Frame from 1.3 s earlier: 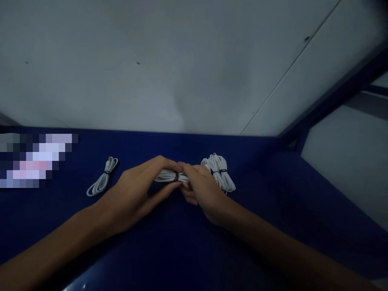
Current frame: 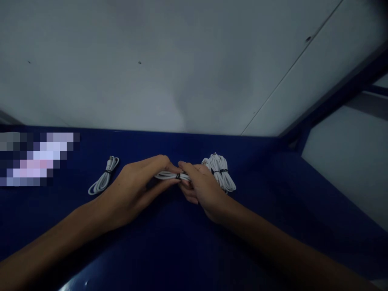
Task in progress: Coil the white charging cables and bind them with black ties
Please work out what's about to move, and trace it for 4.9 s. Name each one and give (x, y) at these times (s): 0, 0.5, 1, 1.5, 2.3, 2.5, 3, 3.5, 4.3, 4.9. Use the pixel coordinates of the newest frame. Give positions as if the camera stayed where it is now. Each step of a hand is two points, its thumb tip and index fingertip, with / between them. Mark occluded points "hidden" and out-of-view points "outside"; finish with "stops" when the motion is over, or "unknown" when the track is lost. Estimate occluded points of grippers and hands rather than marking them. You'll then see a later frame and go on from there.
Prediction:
coiled white charging cable: (178, 175) (177, 175) (176, 174) (174, 174) (173, 171) (173, 170) (170, 172) (170, 169) (173, 162) (175, 164)
left hand: (176, 183)/(181, 178) (178, 182)/(182, 174) (182, 181)/(180, 172) (184, 180)/(179, 174) (179, 178)/(178, 168) (176, 176)/(178, 168) (177, 177)/(175, 170) (177, 174)/(175, 165) (181, 171)/(179, 159) (180, 169)/(186, 161)
right hand: (177, 163)/(189, 185) (177, 162)/(186, 184) (176, 162)/(185, 185) (180, 159)/(186, 187) (181, 161)/(189, 184) (180, 161)/(188, 183) (176, 166)/(180, 180) (177, 163)/(180, 185) (183, 160)/(183, 175) (183, 159)/(182, 170)

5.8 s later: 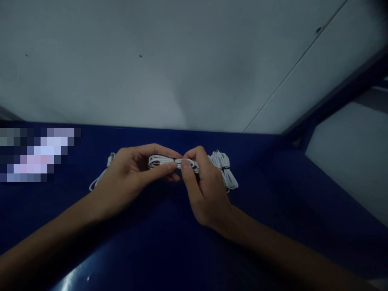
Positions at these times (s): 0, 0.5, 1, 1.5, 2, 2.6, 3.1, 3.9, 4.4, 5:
coiled white charging cable: (175, 162) (173, 165) (173, 164) (173, 163) (173, 168) (172, 169) (172, 169) (172, 169) (172, 168) (175, 179)
left hand: (183, 165)/(185, 161) (176, 159)/(181, 163) (181, 172)/(182, 158) (182, 169)/(180, 163) (180, 166)/(180, 171) (184, 173)/(181, 173) (180, 173)/(179, 173) (179, 170)/(177, 173) (176, 165)/(177, 169) (180, 180)/(181, 185)
right hand: (182, 162)/(182, 170) (180, 162)/(180, 171) (180, 156)/(181, 173) (179, 155)/(188, 180) (181, 158)/(183, 188) (182, 160)/(180, 193) (183, 158)/(177, 190) (183, 159)/(185, 191) (181, 160)/(186, 185) (174, 157)/(187, 190)

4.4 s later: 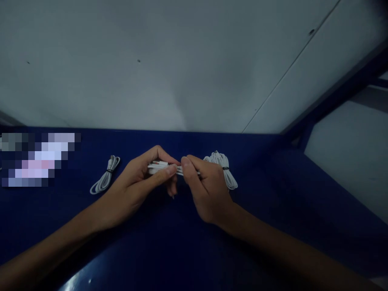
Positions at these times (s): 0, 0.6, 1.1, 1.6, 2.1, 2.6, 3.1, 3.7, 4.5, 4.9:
coiled white charging cable: (173, 169) (176, 180) (177, 177) (172, 173) (179, 177) (174, 176) (177, 156) (170, 162) (168, 166) (218, 136)
left hand: (177, 166)/(178, 170) (181, 181)/(182, 186) (179, 178)/(181, 182) (180, 169)/(175, 178) (183, 170)/(181, 185) (178, 157)/(178, 178) (168, 148)/(170, 149) (166, 147)/(172, 139) (170, 152)/(176, 140) (163, 139)/(162, 130)
right hand: (182, 161)/(187, 186) (175, 159)/(188, 191) (174, 165)/(189, 187) (184, 160)/(193, 187) (180, 167)/(194, 186) (181, 159)/(191, 183) (184, 149)/(192, 169) (161, 177)/(175, 180) (160, 173)/(160, 169) (209, 130)/(208, 137)

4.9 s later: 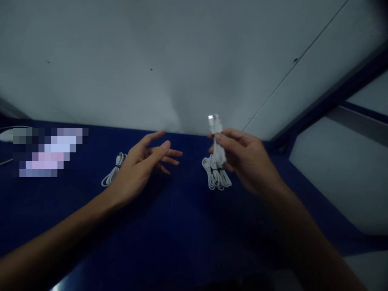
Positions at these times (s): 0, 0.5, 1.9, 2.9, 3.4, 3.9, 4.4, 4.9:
coiled white charging cable: (218, 140) (228, 167) (220, 167) stops
coiled white charging cable: (116, 169) (116, 169) (116, 169) (116, 169) (116, 169) (116, 169) (157, 163) (175, 170)
left hand: (173, 140)/(169, 132) (172, 144)/(169, 136) (173, 151)/(171, 141) (176, 156)/(174, 145) (176, 156)/(175, 145) (126, 148)/(115, 147) (159, 160)/(156, 154) (178, 168)/(182, 163)
right hand: (211, 135)/(209, 141) (223, 163)/(225, 165) (218, 164)/(225, 168) (218, 164)/(222, 165) (218, 164)/(223, 165) (226, 159)/(225, 166) (179, 159)/(179, 161) (175, 159)/(177, 156)

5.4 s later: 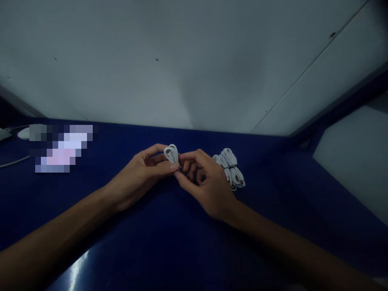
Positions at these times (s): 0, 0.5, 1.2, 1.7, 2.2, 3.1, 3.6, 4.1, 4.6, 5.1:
coiled white charging cable: (174, 161) (175, 160) (175, 164) (171, 166) (173, 163) (172, 162) (172, 165) (173, 161) (171, 160) (168, 155)
left hand: (179, 164)/(177, 156) (180, 165)/(177, 157) (180, 169)/(174, 157) (178, 157)/(184, 154) (175, 160)/(183, 149) (174, 156)/(184, 149) (177, 163)/(181, 158) (174, 157)/(182, 150) (177, 158)/(180, 151) (174, 156)/(173, 150)
right hand: (177, 173)/(175, 163) (179, 168)/(180, 165) (178, 170)/(179, 169) (176, 169)/(178, 174) (178, 164)/(182, 169) (180, 159)/(184, 169) (178, 163)/(185, 175) (182, 158)/(187, 170) (180, 162)/(188, 172) (183, 164)/(185, 169)

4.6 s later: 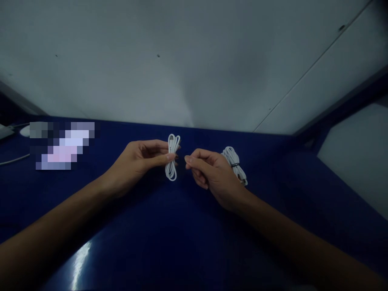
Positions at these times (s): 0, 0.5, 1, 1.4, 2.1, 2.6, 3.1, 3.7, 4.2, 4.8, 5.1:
coiled white charging cable: (172, 157) (170, 152) (169, 152) (171, 155) (173, 156) (167, 148) (168, 149) (169, 156) (166, 151) stops
left hand: (178, 156)/(181, 149) (175, 153)/(175, 148) (176, 153)/(177, 146) (178, 155)/(180, 149) (179, 158)/(182, 150) (173, 148)/(173, 141) (174, 149)/(173, 142) (176, 158)/(176, 151) (172, 148)/(174, 144) stops
right hand: (181, 160)/(190, 170) (184, 162)/(187, 166) (185, 160)/(184, 169) (185, 164)/(182, 166) (188, 163)/(183, 166) (191, 157)/(191, 158) (193, 160)/(188, 167) (194, 153)/(191, 160) (191, 154)/(189, 161) (181, 165)/(180, 172) (186, 157)/(185, 168)

